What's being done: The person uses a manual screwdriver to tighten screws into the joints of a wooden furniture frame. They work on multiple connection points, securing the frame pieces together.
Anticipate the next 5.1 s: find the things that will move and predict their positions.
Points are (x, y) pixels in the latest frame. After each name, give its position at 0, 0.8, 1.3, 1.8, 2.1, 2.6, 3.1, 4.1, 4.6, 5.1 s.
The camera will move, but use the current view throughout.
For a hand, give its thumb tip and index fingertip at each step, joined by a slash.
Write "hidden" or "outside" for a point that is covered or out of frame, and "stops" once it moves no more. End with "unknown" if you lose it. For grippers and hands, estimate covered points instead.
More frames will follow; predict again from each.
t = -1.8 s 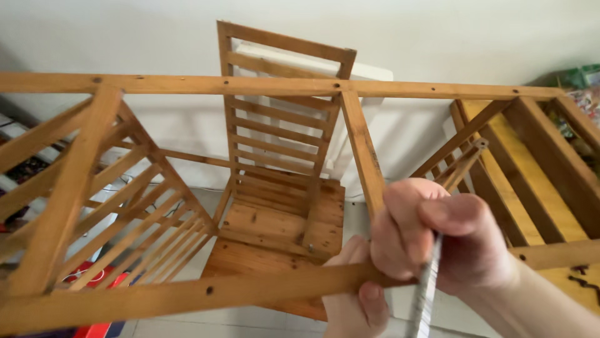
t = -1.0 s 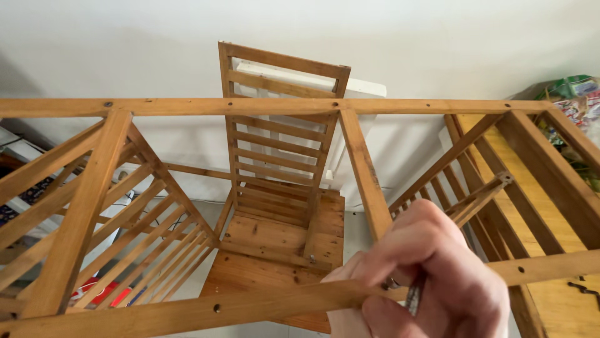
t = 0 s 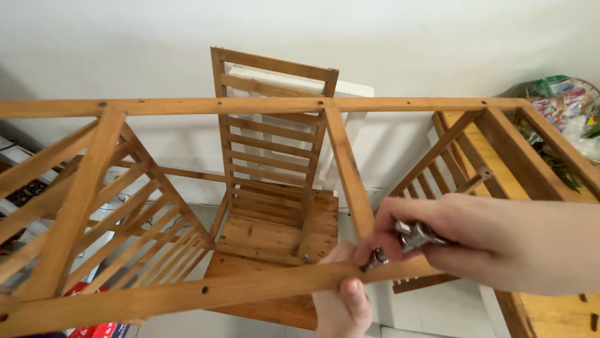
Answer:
metal ratchet screwdriver: (411, 237) (457, 195) (429, 252) (418, 225) (404, 232) (400, 237) (421, 251) (414, 263) (430, 265) (419, 265)
wooden shelf rack frame: (306, 190) (316, 199) (314, 206) (303, 195) (298, 201) (309, 204) (318, 205) (305, 217) (305, 219) (290, 228)
slatted wooden shelf panel: (455, 194) (431, 241) (458, 240) (419, 271) outside outside outside outside outside outside
left hand: (354, 279)/(370, 258) (371, 307)/(375, 278) (389, 298)/(390, 281) (371, 289)/(371, 289) (361, 303)/(363, 297) (360, 310)/(364, 287) (385, 311)/(391, 285) outside/(348, 311) outside (399, 322)/(264, 309)
right hand: (432, 258)/(409, 247) (472, 207)/(431, 200) (415, 310)/(420, 270) (411, 312)/(435, 271) (406, 317)/(426, 273) (408, 318)/(412, 265) (420, 304)/(437, 287) (409, 323)/(424, 298) (420, 320)/(435, 296) (409, 330)/(430, 302)

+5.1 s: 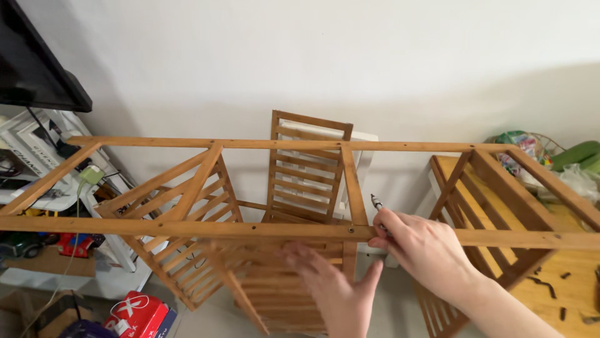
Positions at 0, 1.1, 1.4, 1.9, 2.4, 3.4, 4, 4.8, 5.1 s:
metal ratchet screwdriver: (379, 207) (375, 208) (381, 190) (386, 243) (388, 236) (379, 227) (392, 217) (386, 221) (387, 217)
slatted wooden shelf panel: (286, 282) (375, 280) (370, 278) (389, 299) (386, 308) (310, 306) (307, 289) (305, 248) (320, 228)
left hand: (378, 261)/(299, 243) (348, 260)/(357, 243) (354, 261)/(359, 246) (357, 277)/(367, 243) (391, 267)/(382, 237) (337, 267)/(339, 255) (281, 287)/(264, 264) (380, 268)/(309, 212) (365, 257)/(339, 223)
right hand: (374, 240)/(384, 226) (372, 242)/(382, 224) (379, 243)/(381, 220) (380, 257)/(387, 238) (383, 255)/(389, 236) (378, 248)/(384, 228) (387, 236)/(395, 217) (383, 241)/(393, 223) (382, 238)/(392, 219)

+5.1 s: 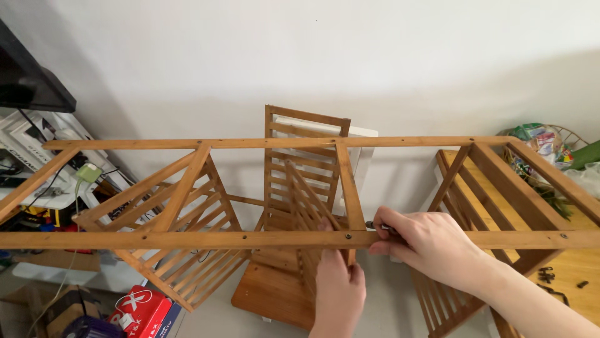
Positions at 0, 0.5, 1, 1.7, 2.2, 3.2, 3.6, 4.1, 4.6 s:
metal ratchet screwdriver: (381, 226) (383, 222) (396, 192) (396, 225) (401, 224) (404, 221) (404, 225) (409, 234) (410, 230)
wooden shelf rack frame: (309, 192) (310, 187) (305, 186) (310, 193) (313, 193) (314, 188) (311, 198) (323, 199) (323, 195)
slatted wooden shelf panel: (312, 235) (348, 250) (365, 261) (378, 300) (379, 308) (382, 313) (346, 321) (388, 320) (354, 304)
left hand: (359, 266)/(332, 229) (346, 259)/(342, 258) (349, 261)/(346, 259) (351, 269)/(370, 257) (342, 250)/(352, 247) (344, 246)/(356, 254) (347, 253)/(351, 253) (357, 259)/(369, 259) (365, 253)/(375, 247)
right hand: (375, 249)/(386, 229) (371, 244)/(384, 222) (384, 223)/(389, 192) (390, 264)/(397, 233) (388, 256)/(399, 232) (387, 251)/(403, 227) (388, 257)/(402, 230) (398, 264)/(414, 238) (399, 260)/(410, 230)

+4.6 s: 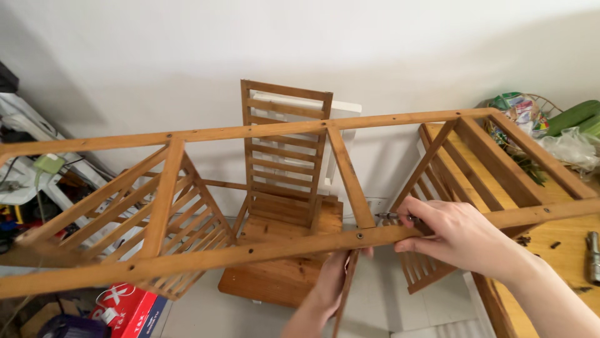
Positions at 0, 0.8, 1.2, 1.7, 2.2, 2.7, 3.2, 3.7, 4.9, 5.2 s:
metal ratchet screwdriver: (403, 218) (398, 207) (400, 202) (456, 262) (361, 243) (362, 244) (360, 250) (357, 248) (390, 163) (381, 157)
wooden shelf rack frame: (307, 185) (289, 179) (289, 180) (293, 176) (300, 172) (306, 167) (311, 168) (309, 171) (307, 179) (306, 177)
slatted wooden shelf panel: (345, 291) (279, 286) (295, 283) (295, 283) (299, 279) (318, 237) (314, 238) (283, 239) (279, 218) (277, 215)
left hand: (355, 242)/(365, 234) (224, 283)/(228, 246) (336, 235)/(320, 212) (335, 230)/(329, 209) (338, 233)/(338, 211) (341, 226)/(346, 204) (343, 229)/(349, 208) (340, 235)/(346, 214) (355, 245)/(343, 227) (355, 244)/(342, 224)
right hand: (393, 251)/(403, 218) (381, 239)/(400, 204) (381, 235)/(400, 199) (448, 279)/(459, 284) (330, 249)/(339, 233) (335, 237)/(356, 245) (341, 247)/(343, 225) (335, 248)/(332, 234) (412, 160)/(386, 166) (401, 157)/(376, 165)

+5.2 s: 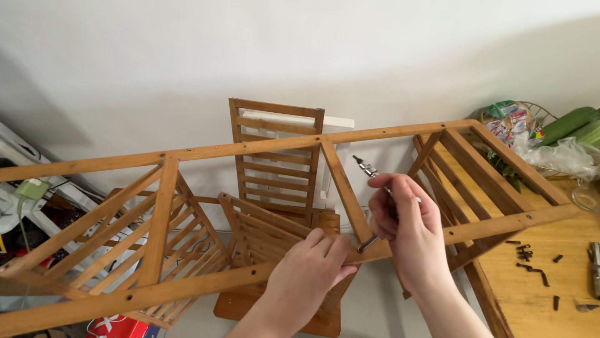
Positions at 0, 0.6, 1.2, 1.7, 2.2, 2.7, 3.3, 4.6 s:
metal ratchet screwdriver: (381, 181) (386, 180) (381, 233) (369, 241) (369, 242) (419, 225) (374, 238) (400, 210)
slatted wooden shelf panel: (274, 242) (271, 236) (266, 238) (267, 239) (265, 241) (267, 240) (268, 249) (273, 268)
left hand: (356, 271)/(342, 249) (352, 273)/(341, 247) (352, 276)/(345, 253) (352, 273)/(344, 252) (351, 274)/(344, 252) (351, 272)/(343, 254) (366, 281)/(346, 249) (375, 253)/(372, 234)
right hand: (401, 182)/(375, 189) (413, 164)/(373, 166) (377, 207)/(380, 231) (365, 219)/(370, 226) (365, 215)/(369, 228) (346, 238)/(364, 226) (358, 244)/(362, 235) (360, 231)/(359, 226)

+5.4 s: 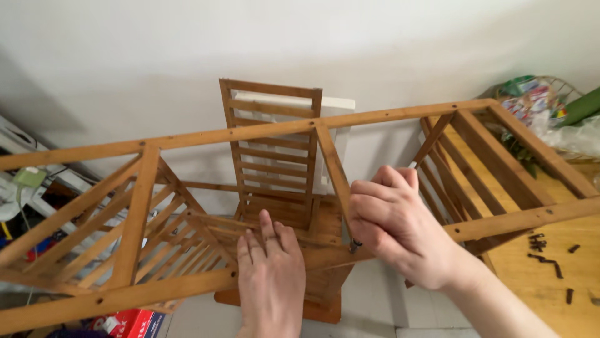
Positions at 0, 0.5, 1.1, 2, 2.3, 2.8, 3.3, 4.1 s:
metal ratchet screwdriver: (384, 202) (371, 202) (380, 195) (356, 174) (325, 172) (315, 214) (304, 216) (379, 222)
right hand: (360, 235)/(363, 232) (369, 243)/(377, 235) (362, 193)/(433, 129) (336, 167)/(338, 143) (312, 185)/(297, 154) (324, 239)/(265, 219) (344, 234)/(301, 210) (386, 260)/(364, 194)

